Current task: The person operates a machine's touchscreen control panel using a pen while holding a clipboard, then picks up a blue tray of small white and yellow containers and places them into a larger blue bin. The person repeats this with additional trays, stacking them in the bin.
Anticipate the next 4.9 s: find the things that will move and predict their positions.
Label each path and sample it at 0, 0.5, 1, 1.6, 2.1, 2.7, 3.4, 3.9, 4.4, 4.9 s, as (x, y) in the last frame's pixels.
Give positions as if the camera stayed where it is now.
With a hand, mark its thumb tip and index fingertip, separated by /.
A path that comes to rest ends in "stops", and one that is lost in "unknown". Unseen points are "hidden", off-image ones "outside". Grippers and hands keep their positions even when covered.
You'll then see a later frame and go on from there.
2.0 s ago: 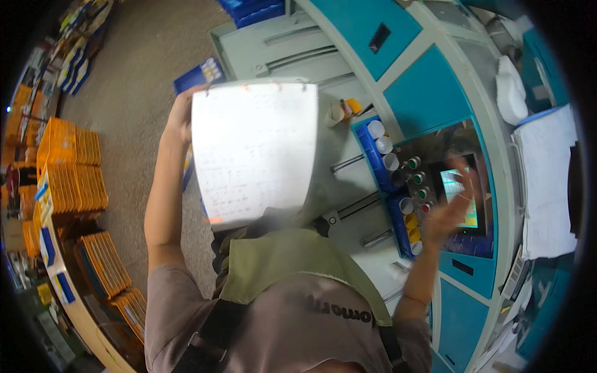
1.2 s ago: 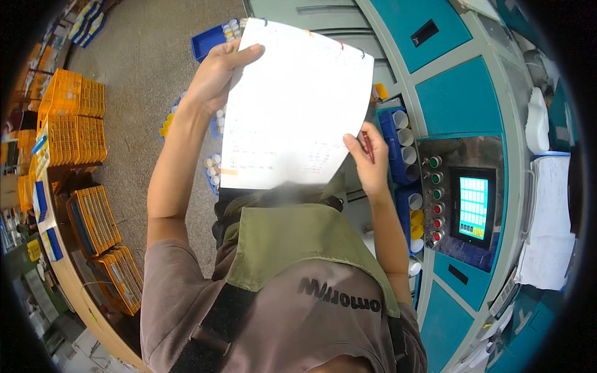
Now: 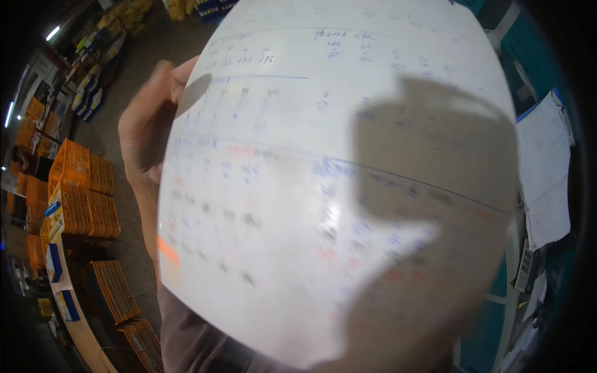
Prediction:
white ring-bound notebook: (331, 140) (344, 104) (284, 139) (344, 158) (343, 71) (344, 166) (298, 152) (307, 153) stops
dark red pen: hidden hidden (449, 124) (427, 122) (412, 122) (392, 138) (365, 160) (376, 170) stops
left hand: (176, 78)/(217, 42) (280, 92)/(290, 85) (229, 120)/(252, 112) (297, 64)/(311, 71) (250, 46)/(276, 45) (249, 69)/(289, 81) (248, 153)/(251, 160) (269, 194)/(262, 183) stops
right hand: (354, 101)/(358, 93) (366, 95)/(376, 88) (423, 126)/(429, 124) (422, 129)/(425, 126) (391, 119)/(399, 122) (376, 126)/(373, 119) (350, 153)/(339, 150) (354, 169)/(351, 162) (363, 159)/(355, 157) (359, 160)/(352, 157)

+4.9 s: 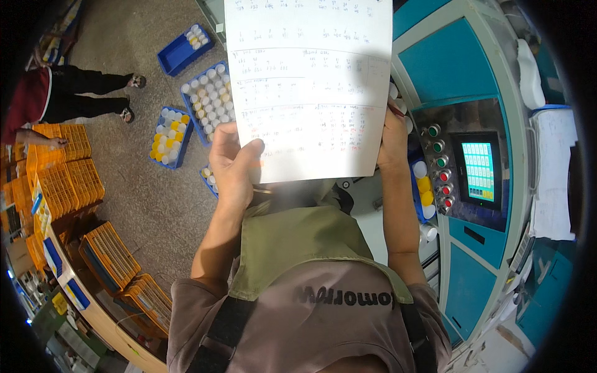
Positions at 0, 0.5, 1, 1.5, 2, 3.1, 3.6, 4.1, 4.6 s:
white ring-bound notebook: (308, 82) (310, 76) (311, 57) (305, 65) (300, 54) (315, 52) (317, 53) (304, 49) (305, 50)
dark red pen: (396, 111) (396, 110) (392, 105) (404, 138) hidden (466, 187) (465, 189) (466, 190) (460, 201)
left hand: (259, 140)/(246, 127) (274, 130)/(247, 115) (281, 118)/(255, 108) (271, 119)/(246, 110) (257, 118)/(233, 107) (275, 107)/(246, 92) (275, 110)/(247, 94) (255, 100)/(232, 90) (258, 97)/(234, 89)
right hand: (377, 95)/(367, 90) (378, 96)/(368, 88) (409, 100)/(387, 91) (417, 137)/(404, 129) (399, 134)/(383, 120) (467, 178)/(473, 171) (466, 179)/(473, 172) (469, 182)/(478, 178) (461, 192)/(474, 190)

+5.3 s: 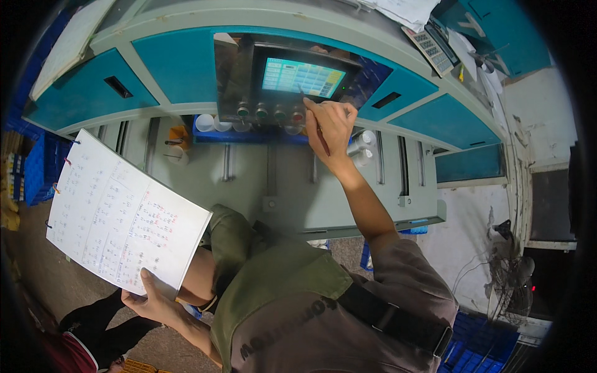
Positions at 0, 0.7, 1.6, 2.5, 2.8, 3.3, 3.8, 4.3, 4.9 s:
dark red pen: (315, 123) hidden (332, 127) (333, 127) (336, 131) (336, 117) (327, 117) (331, 135) (343, 132)

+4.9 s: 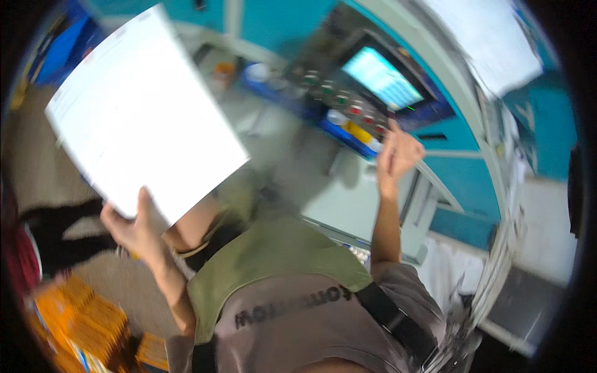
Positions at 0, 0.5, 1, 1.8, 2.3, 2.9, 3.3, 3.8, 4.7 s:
dark red pen: (391, 145) (394, 146) (377, 124) (372, 121) (375, 127) (388, 122) (378, 97) (381, 116) (374, 105)
left hand: (140, 189)/(121, 194) (134, 188)/(118, 193) (133, 188)/(117, 192) (134, 188)/(118, 193) (134, 189)/(117, 194) (133, 188)/(116, 193) (132, 188)/(116, 194) (133, 188)/(116, 194) (138, 202)/(126, 192)
right hand: (391, 134)/(391, 123) (394, 131)/(398, 122) (375, 113)/(379, 103) (370, 108)/(373, 98) (374, 114)/(376, 107) (388, 109)/(390, 100) (375, 92)/(378, 82) (377, 103)/(383, 93) (368, 96)/(368, 85)

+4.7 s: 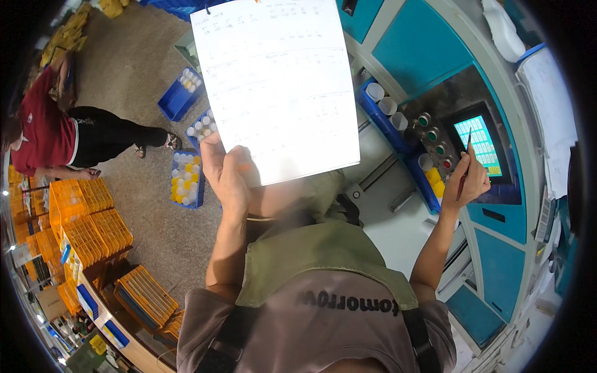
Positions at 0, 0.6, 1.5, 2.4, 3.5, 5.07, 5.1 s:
white ring-bound notebook: (280, 86) (275, 85) (267, 82) (279, 88) (267, 81) stops
dark red pen: (465, 166) (465, 170) (475, 192) (468, 173) (459, 174) (464, 183) (463, 184)
left hand: (236, 149)/(229, 134) (224, 147)/(220, 137) (213, 142)/(211, 133) (238, 145)/(229, 133) (219, 140)/(209, 134) stops
right hand: (464, 155)/(468, 147) (468, 160)/(474, 151) (478, 180)/(485, 174) (467, 162)/(471, 152) (461, 164)/(467, 158) (467, 173)/(473, 168) (466, 173)/(472, 168)

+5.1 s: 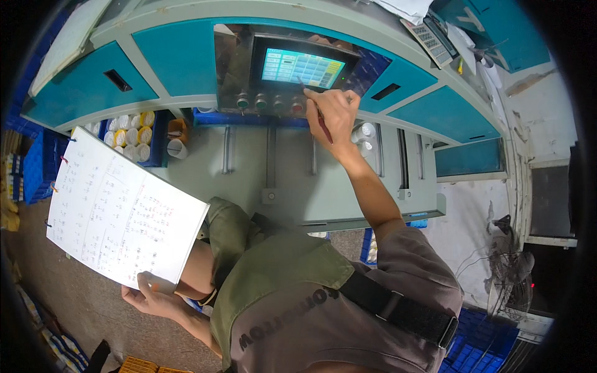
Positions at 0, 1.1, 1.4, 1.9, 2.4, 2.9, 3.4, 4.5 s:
dark red pen: (317, 112) (328, 114) (327, 107) (332, 113) (338, 114) (338, 118) (303, 109) (312, 106)
right hand: (311, 100)/(309, 92) (323, 102)/(321, 95) (320, 96)/(318, 88) (326, 100)/(324, 91) (332, 100)/(330, 92) (333, 104)/(330, 96) (299, 101)/(296, 91) (309, 96)/(305, 88)

